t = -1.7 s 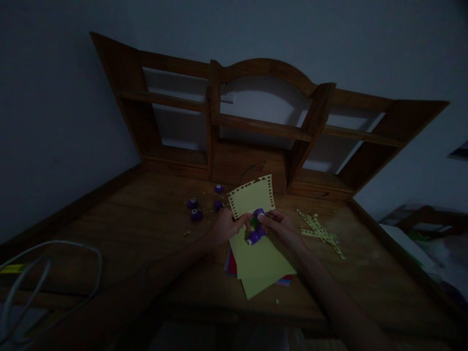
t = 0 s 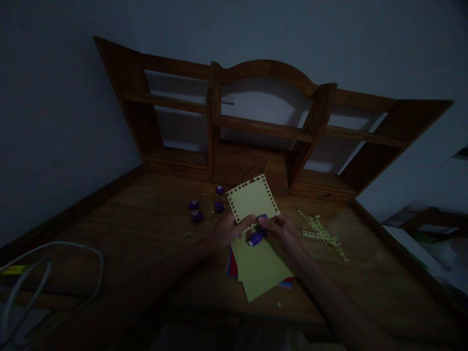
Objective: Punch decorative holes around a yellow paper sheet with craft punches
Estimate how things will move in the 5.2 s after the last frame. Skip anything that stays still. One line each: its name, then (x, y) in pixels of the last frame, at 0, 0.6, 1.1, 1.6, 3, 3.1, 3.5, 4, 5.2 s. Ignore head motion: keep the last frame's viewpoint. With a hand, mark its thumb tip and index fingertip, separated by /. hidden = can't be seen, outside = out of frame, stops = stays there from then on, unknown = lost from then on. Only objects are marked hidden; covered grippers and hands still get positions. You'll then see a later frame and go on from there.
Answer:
left hand: (254, 218)/(257, 213) (249, 213)/(247, 221) (246, 209)/(244, 220) (249, 212)/(244, 223) stops
right hand: (261, 220)/(270, 227) (259, 219)/(262, 222) (261, 218)/(260, 215) (264, 215)/(264, 216) (260, 221)/(261, 214) (259, 221)/(261, 213) (261, 220)/(261, 214) (260, 220)/(261, 216) (265, 214)/(267, 225)

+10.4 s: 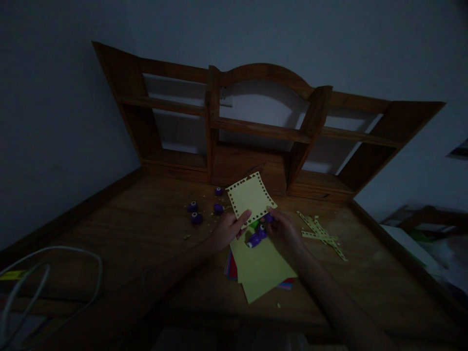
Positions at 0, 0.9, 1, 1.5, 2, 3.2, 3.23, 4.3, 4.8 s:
yellow paper sheet with punched border: (251, 199) (250, 200) (250, 200) (251, 199) (239, 189) (235, 190) stops
purple craft punch: (269, 218) (268, 219) (268, 220) (265, 219) (267, 212) (245, 232) stops
left hand: (249, 214)/(244, 231) (249, 214)/(244, 231) (249, 214)/(244, 230) (249, 214)/(244, 231) (240, 205)/(239, 224) (240, 203)/(239, 222) (240, 203)/(239, 222) (240, 204)/(239, 222) (240, 206)/(241, 218)
right hand: (272, 211)/(266, 218) (269, 212)/(266, 219) (268, 212)/(265, 220) (265, 214)/(267, 217) (266, 213)/(265, 209) (249, 234)/(246, 228) (250, 232)/(247, 226) (257, 223)/(252, 210) (257, 220)/(252, 212)

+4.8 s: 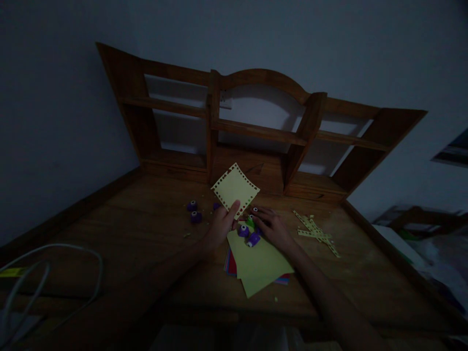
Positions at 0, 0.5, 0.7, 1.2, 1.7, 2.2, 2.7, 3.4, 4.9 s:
yellow paper sheet with punched border: (235, 191) (236, 191) (236, 192) (235, 191) (236, 191) (236, 192) (243, 195) (243, 200) (252, 210)
red craft punch: hidden hidden hidden hidden hidden (278, 204) (271, 207) (267, 206) (266, 214)
right hand: (256, 219)/(250, 211) (260, 215)/(253, 211) (265, 213)/(258, 211) (265, 220)/(258, 208) (267, 226)/(262, 214) (276, 206)/(278, 202) (276, 206)/(272, 203) (270, 209)/(269, 203) (266, 212)/(267, 217)

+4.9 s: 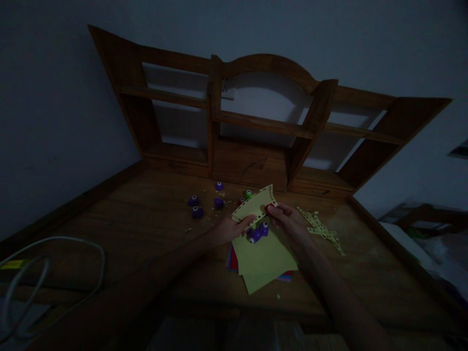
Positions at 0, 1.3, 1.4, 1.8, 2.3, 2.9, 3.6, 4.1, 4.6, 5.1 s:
yellow paper sheet with punched border: (254, 206) (248, 198) (248, 198) (249, 197) (247, 195) (242, 192) (246, 194) (251, 198) (254, 202) (254, 202)
left hand: (254, 218)/(253, 220) (252, 211)/(253, 203) (252, 210)/(253, 203) (252, 209)/(253, 207) (250, 207)/(251, 204) (247, 204)/(248, 206) (249, 206)/(251, 207) (250, 208)/(252, 208) (252, 211)/(251, 214) (252, 212)/(253, 210)
right hand: (269, 208)/(270, 213) (269, 207)/(266, 208) (269, 207)/(266, 209) (268, 209)/(265, 208) (266, 211)/(269, 209) (270, 207)/(269, 205) (270, 207)/(269, 203) (269, 208)/(268, 204) stops

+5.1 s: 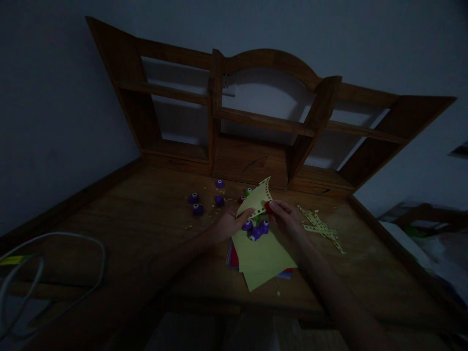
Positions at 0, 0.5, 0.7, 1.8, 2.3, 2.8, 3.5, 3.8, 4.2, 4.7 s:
yellow paper sheet with punched border: (255, 200) (255, 199) (255, 200) (257, 201) (251, 198) (250, 198) (252, 193) (254, 192) (254, 191) (248, 190)
left hand: (253, 210)/(254, 208) (253, 210)/(253, 208) (253, 210)/(253, 208) (253, 211)/(254, 207) (256, 214)/(258, 206) (255, 212)/(257, 211) (250, 205)/(248, 221) (251, 205)/(247, 222) (250, 204)/(246, 221) (247, 203)/(246, 216)

